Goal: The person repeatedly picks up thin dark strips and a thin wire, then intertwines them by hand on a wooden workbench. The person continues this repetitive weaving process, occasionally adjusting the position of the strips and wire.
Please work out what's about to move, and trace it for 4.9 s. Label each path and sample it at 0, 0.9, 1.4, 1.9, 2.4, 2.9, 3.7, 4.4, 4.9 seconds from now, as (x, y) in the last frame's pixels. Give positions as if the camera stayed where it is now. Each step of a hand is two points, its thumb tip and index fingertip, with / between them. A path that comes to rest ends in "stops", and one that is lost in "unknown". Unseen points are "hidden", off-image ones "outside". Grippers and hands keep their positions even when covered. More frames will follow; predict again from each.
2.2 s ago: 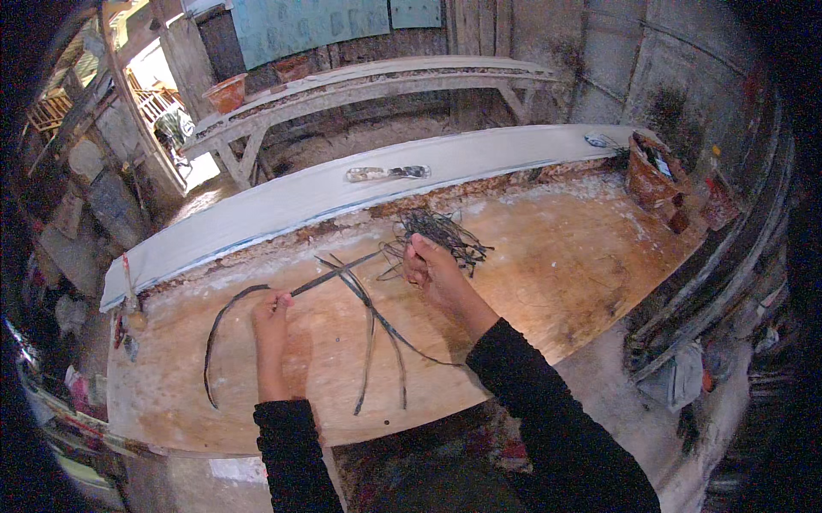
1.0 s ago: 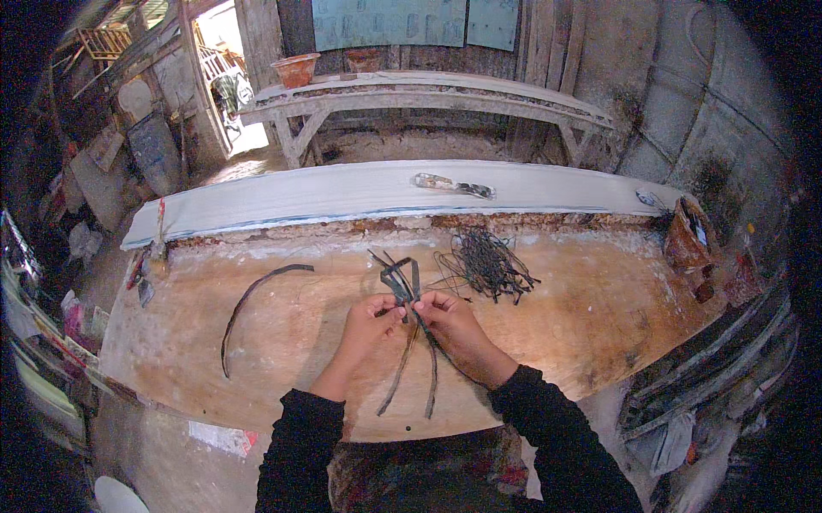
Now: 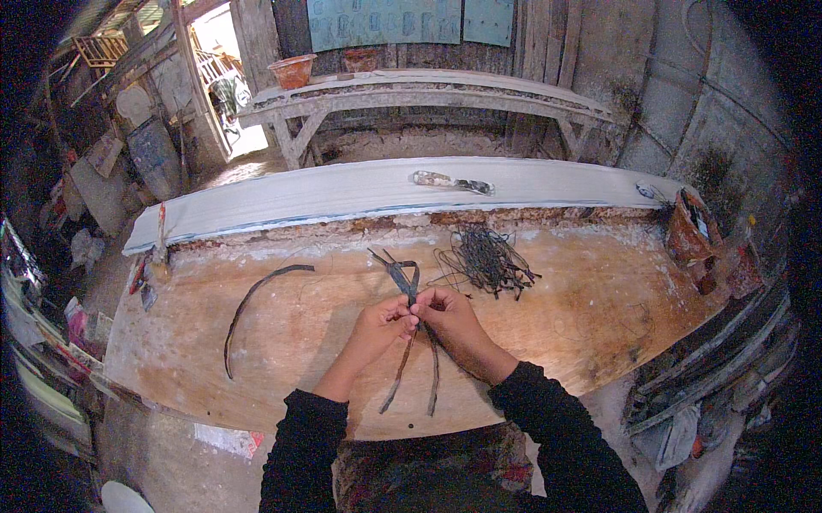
thin dark strip: (407, 281) (403, 285) (398, 286) (369, 268) (366, 272) (401, 285) (405, 302) (360, 362) (335, 362)
left hand: (414, 319)/(413, 302) (402, 310)/(405, 295) (397, 303)/(401, 300) (405, 307)/(402, 305) (402, 311)/(393, 310) (420, 322)/(409, 321) (400, 335)/(399, 336) (368, 397)/(359, 397) (364, 409)/(356, 407)
right hand: (415, 308)/(419, 310) (418, 317)/(414, 310) (415, 317)/(415, 311) (413, 310)/(408, 307) (407, 312)/(402, 318) (417, 316)/(416, 325) (415, 334)/(412, 333) (703, 240)/(706, 233) unknown

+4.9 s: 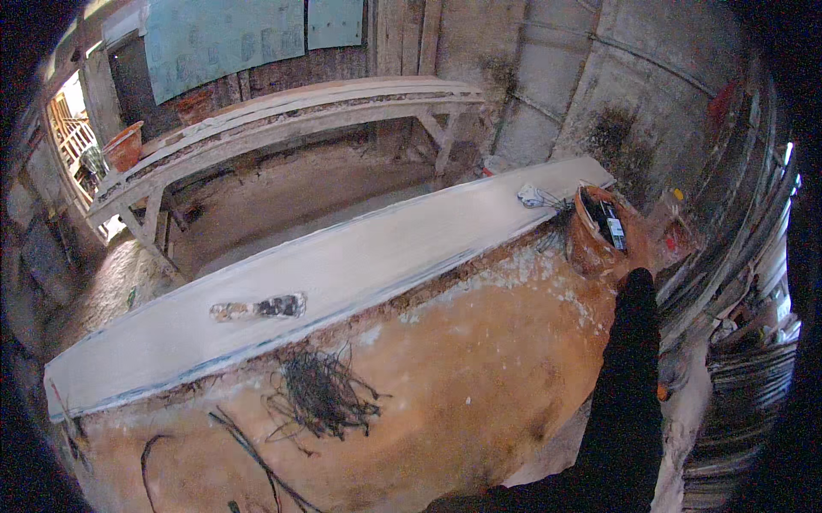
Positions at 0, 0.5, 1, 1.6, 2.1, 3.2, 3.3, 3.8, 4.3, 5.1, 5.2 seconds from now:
thin dark strip: (234, 507) outside outside outside outside hidden hidden hidden hidden hidden hidden

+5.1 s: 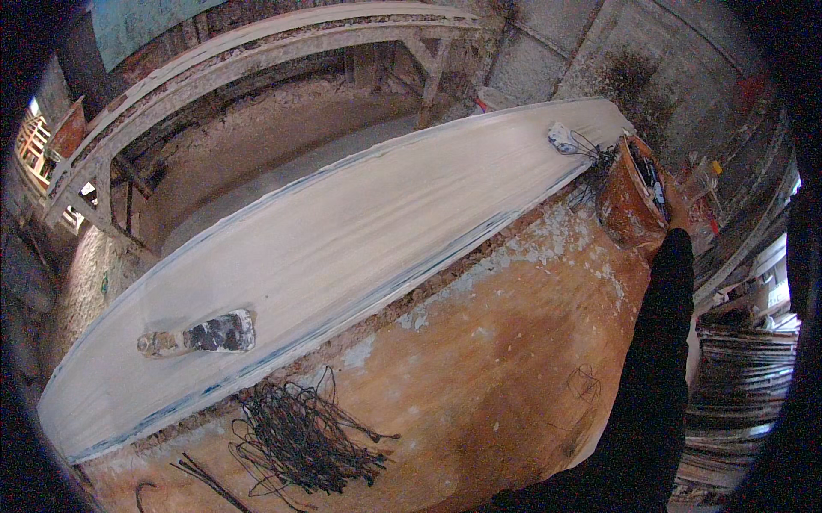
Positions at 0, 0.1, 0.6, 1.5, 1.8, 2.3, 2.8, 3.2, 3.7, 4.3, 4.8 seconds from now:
thin dark strip: hidden hidden hidden outside outside outside outside (177, 451) (203, 465) (203, 479) (181, 495)
plaster-stained putty knife: (195, 337) (195, 337) (195, 337) (195, 337) (217, 335) (467, 354) (474, 357) stops
left hand: outside outside outside outside outside outside outside (195, 481)/(186, 467) (218, 492)/(210, 477) outside/(205, 494) outside/(181, 497)

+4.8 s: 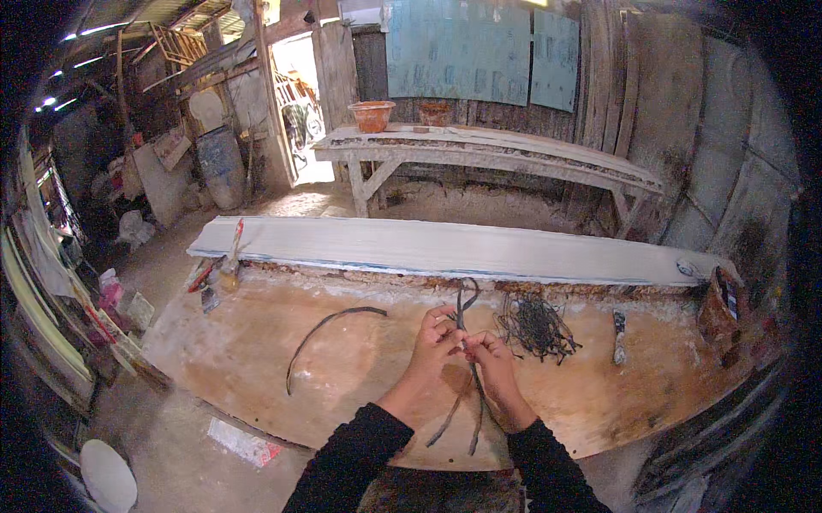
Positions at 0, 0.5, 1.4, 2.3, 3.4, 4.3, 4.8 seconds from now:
thin dark strip: (465, 304) (467, 313) (471, 324) (495, 333) (493, 331) (468, 350) (467, 355)
left hand: (462, 333)/(450, 311) (460, 342)/(456, 326) (455, 346)/(450, 323) (459, 347)/(447, 317) (464, 349)/(448, 320) (462, 348)/(452, 335) (465, 350)/(466, 342)
right hand: (471, 341)/(468, 346) (471, 348)/(469, 351) (466, 361)/(464, 355) (468, 352)/(472, 345) (471, 351)/(473, 343) (473, 346)/(469, 349) (477, 347)/(473, 347)

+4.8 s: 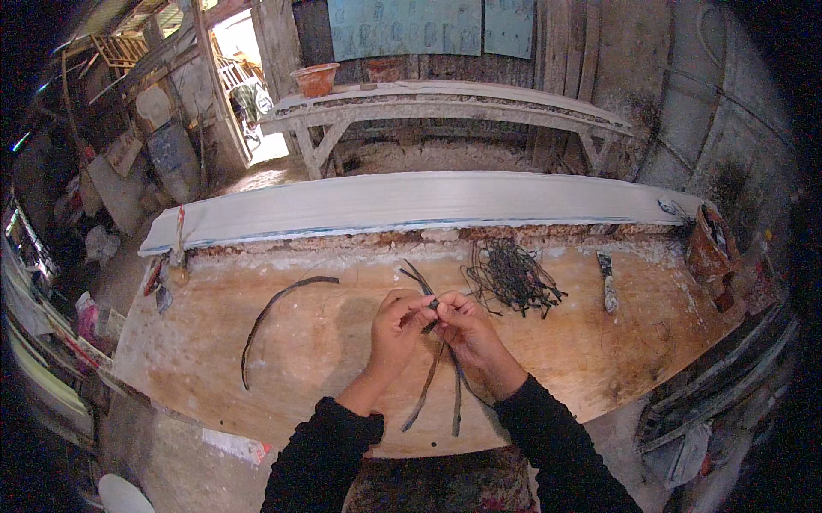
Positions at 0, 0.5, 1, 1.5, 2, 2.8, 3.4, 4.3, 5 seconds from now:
thin dark strip: (432, 317) (434, 314) (430, 321) (432, 324) (426, 322) (436, 310) (421, 301) (458, 327) (384, 324)
short thin wire: hidden hidden hidden hidden hidden (450, 294) (454, 295) (472, 261) hidden
left hand: (428, 311)/(428, 301) (426, 310)/(428, 303) (419, 306)/(421, 304) (418, 302)/(420, 304) (419, 307)/(422, 311) (433, 325)/(431, 305) (394, 296)/(391, 293) (449, 365)/(443, 357) (374, 294)/(374, 295)
right hand: (442, 306)/(438, 307) (437, 309)/(437, 305) (431, 310)/(427, 307) (435, 308)/(441, 302) (429, 312)/(435, 306) (435, 307)/(447, 311) (457, 299)/(455, 293) (461, 291)/(464, 273) (397, 363)/(390, 357)

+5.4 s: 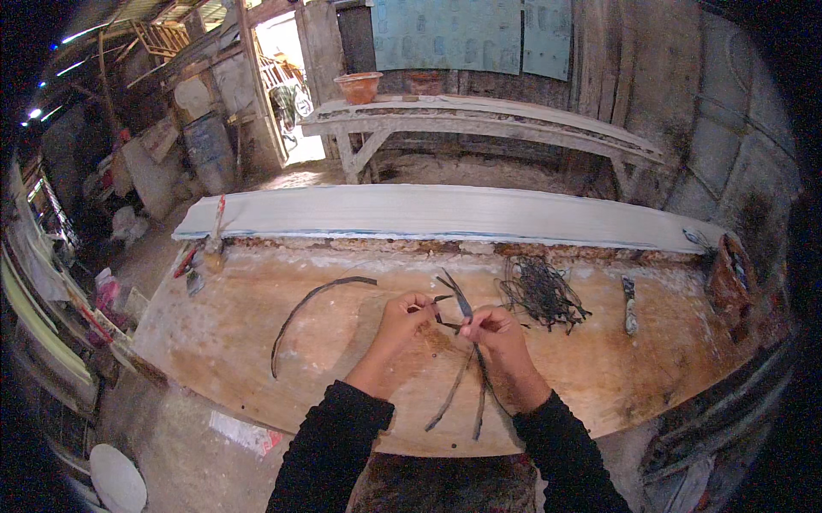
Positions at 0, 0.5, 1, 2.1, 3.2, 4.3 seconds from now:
thin dark strip: (444, 317) (470, 323) (417, 328) (463, 304) (493, 333) (420, 330)
left hand: (436, 309)/(435, 309) (454, 344)/(450, 339) (414, 296)/(414, 296) (440, 310)/(434, 307) (481, 365)/(476, 360) (410, 297)/(408, 295)
right hand: (463, 332)/(471, 334) (494, 298)/(498, 295) (426, 368)/(423, 363) (497, 299)/(500, 298) (496, 297)/(499, 292) (437, 359)/(430, 356)

